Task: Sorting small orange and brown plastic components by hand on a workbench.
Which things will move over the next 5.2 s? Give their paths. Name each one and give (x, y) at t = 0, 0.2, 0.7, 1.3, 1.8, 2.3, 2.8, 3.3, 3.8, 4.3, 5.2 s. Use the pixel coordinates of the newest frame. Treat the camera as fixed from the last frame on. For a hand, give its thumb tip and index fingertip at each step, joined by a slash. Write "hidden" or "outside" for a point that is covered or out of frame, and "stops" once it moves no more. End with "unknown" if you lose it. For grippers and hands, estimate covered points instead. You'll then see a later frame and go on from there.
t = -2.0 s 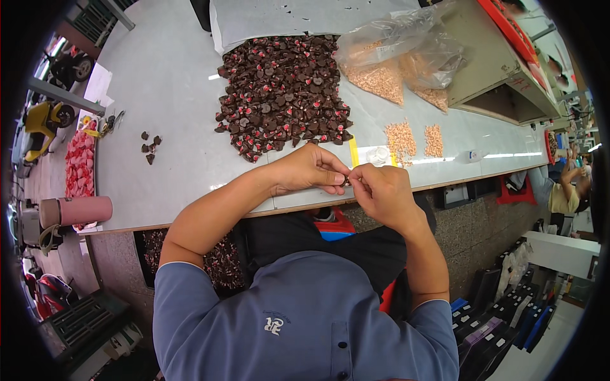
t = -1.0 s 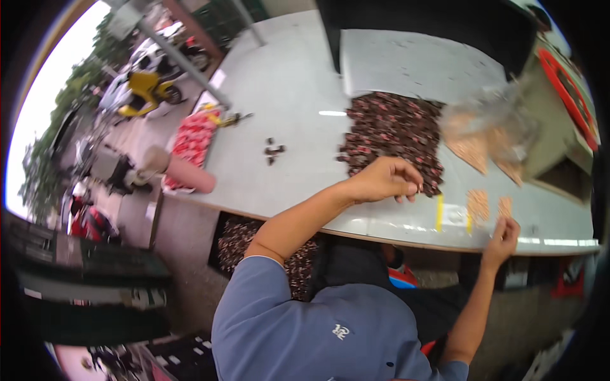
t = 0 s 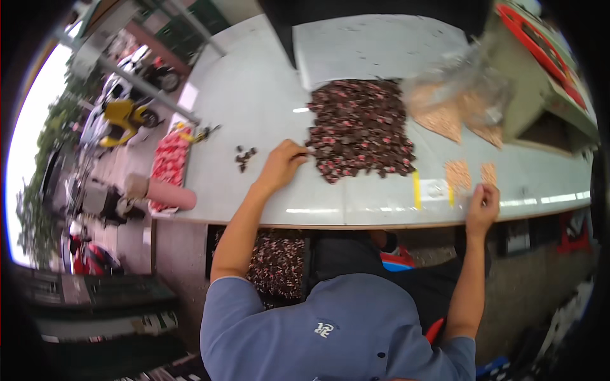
small brown plastic piece: (307, 155) (281, 152) (397, 188) (398, 203) (404, 205) (403, 209) (405, 211) (405, 205) (403, 204) (403, 201) (395, 202)
tiny orange plastic piece: hidden hidden (461, 194) (464, 202) (407, 201) (405, 208) (413, 207) (411, 205) (409, 202) (406, 199) hidden
left hand: (301, 159)/(303, 151) (285, 156)/(287, 149) (394, 191)/(398, 187) (396, 204)/(399, 201) (402, 206)/(404, 206) (400, 209)/(401, 210) (402, 211)/(403, 211) (401, 205)/(407, 203) (400, 204)/(407, 202) (399, 199)/(404, 197) (397, 202)/(403, 198)
right hand: (479, 185)/(480, 184) (472, 178)/(472, 177) (463, 197)/(466, 194) (468, 201)/(472, 199) (411, 203)/(413, 197) (410, 209)/(412, 203) (418, 208)/(419, 204) (446, 186)/(449, 183) (439, 192)/(439, 190) (413, 202)/(415, 199) (492, 191)/(492, 190)

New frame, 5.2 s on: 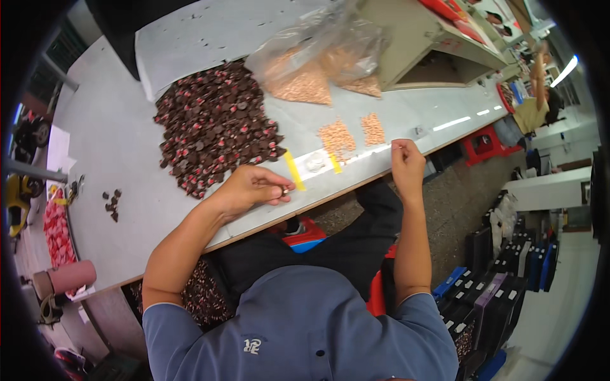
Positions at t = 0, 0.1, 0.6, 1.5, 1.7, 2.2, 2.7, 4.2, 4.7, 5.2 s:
small brown plastic piece: (285, 191) (283, 188) (305, 187) (302, 191) (303, 191) (303, 183) (304, 194) (296, 195) (295, 188) (291, 190)
left hand: (286, 191)/(292, 184) (279, 189)/(284, 181) (299, 189)/(305, 183) (300, 191)/(301, 190) (300, 191)/(302, 190) (301, 184)/(300, 182) (301, 194)/(301, 190) (293, 194)/(299, 190) (289, 188)/(297, 182) (287, 189)/(295, 185)
right hand: (392, 145)/(392, 144) (386, 144)/(388, 142) (384, 139)/(387, 138) (308, 183)/(309, 181) (311, 184)/(310, 182) (308, 185)/(305, 176) (310, 187)/(312, 185) (335, 159)/(338, 159) (305, 182)/(305, 181) (299, 182)/(301, 179)

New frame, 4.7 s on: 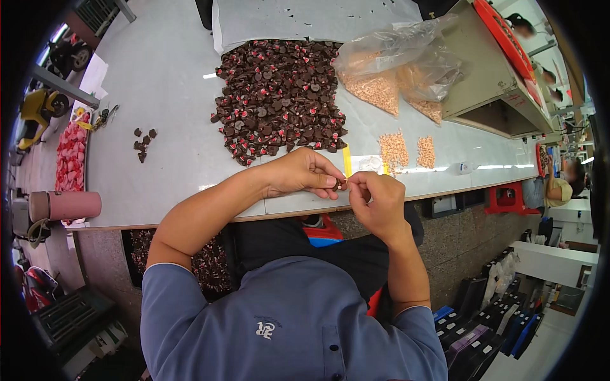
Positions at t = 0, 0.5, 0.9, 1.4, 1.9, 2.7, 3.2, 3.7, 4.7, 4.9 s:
small brown plastic piece: (340, 184) (337, 184) (332, 189) (306, 132) hidden hidden hidden hidden hidden hidden
small brown plastic piece: hidden hidden hidden hidden hidden (211, 113) (330, 181) (332, 183) (338, 194) (338, 193)
tiny orange plastic piece: hidden hidden hidden hidden hidden hidden (396, 174) (391, 173) (341, 193) (341, 192)
left hand: (336, 182)/(343, 179) (333, 182)/(340, 181) (331, 185)/(336, 186) (300, 134)/(306, 122) (152, 127)/(147, 114) (209, 116)/(214, 107) (328, 179)/(336, 174) (329, 184)/(335, 181) (338, 191)/(336, 192) (338, 190)/(336, 191)
right hand: (354, 182)/(355, 181) (349, 179)/(351, 177) (340, 183)/(349, 177) (419, 167)/(421, 164) (416, 159)/(417, 157) (408, 157)/(408, 154) (401, 176)/(402, 175) (394, 175)/(398, 177) (345, 195)/(349, 192) (345, 194)/(349, 192)

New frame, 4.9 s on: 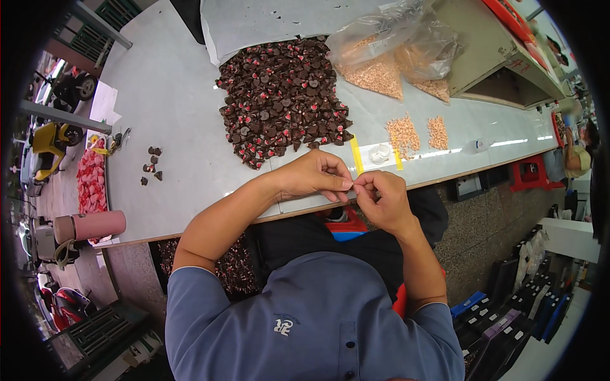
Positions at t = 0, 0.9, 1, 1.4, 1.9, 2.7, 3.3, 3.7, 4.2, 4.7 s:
small brown plastic piece: (351, 186) (352, 175) (351, 174) (353, 171) (348, 173) (345, 175) (345, 177) (346, 185) (344, 183) (349, 188)
tiny orange plastic piece: (354, 185) (355, 175) (355, 174) (356, 169) hidden hidden hidden hidden hidden hidden
left hand: (350, 183)/(349, 184) (349, 177)/(355, 172) (349, 175)/(356, 170) (347, 170)/(352, 167) (346, 171)/(351, 168) (343, 174)/(348, 169) (344, 175)/(347, 171) (345, 181)/(348, 181) (343, 177)/(345, 179) (348, 185)/(347, 186)
right hand: (358, 186)/(362, 183) (397, 154)/(399, 151) (396, 155)/(396, 153) (365, 172)/(367, 170) (357, 178)/(358, 176) (436, 150)/(439, 148) (437, 149)/(439, 150) (365, 177)/(371, 170) (353, 182)/(354, 176) (358, 187)/(360, 182)

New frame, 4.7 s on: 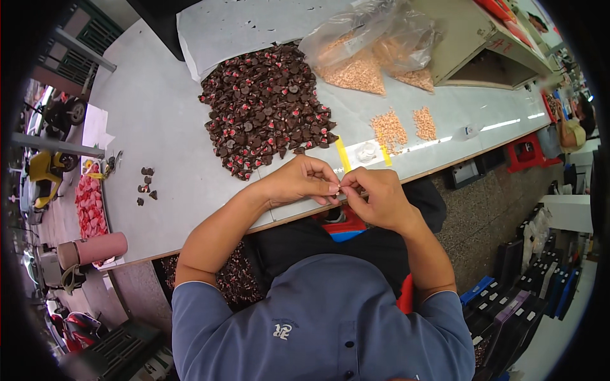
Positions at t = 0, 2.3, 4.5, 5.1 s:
left hand: (337, 187)/(336, 188) (335, 178)/(343, 175) (213, 169)/(212, 163) (220, 171)/(216, 166)
right hand: (347, 188)/(349, 183) (350, 173)/(356, 166) (406, 135)/(407, 134) (406, 135)/(407, 135)

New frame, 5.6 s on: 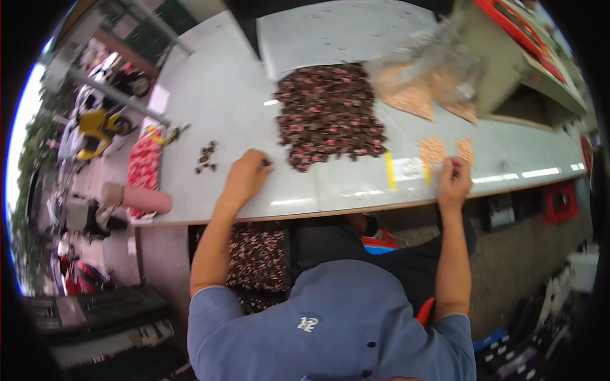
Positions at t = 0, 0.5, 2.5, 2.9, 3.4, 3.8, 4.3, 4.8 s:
small brown plastic piece: (266, 163) (358, 181) (386, 188) (385, 187) (382, 187) (387, 188) (382, 189) (380, 190)
left hand: (268, 167)/(265, 160) (355, 186)/(361, 179) (383, 188)/(385, 190) (383, 188)/(385, 190) (382, 189)/(383, 189) (385, 189)/(387, 190) (379, 190)/(381, 191) (379, 191)/(379, 192)
right hand: (448, 159)/(448, 158) (439, 176)/(441, 171) unknown

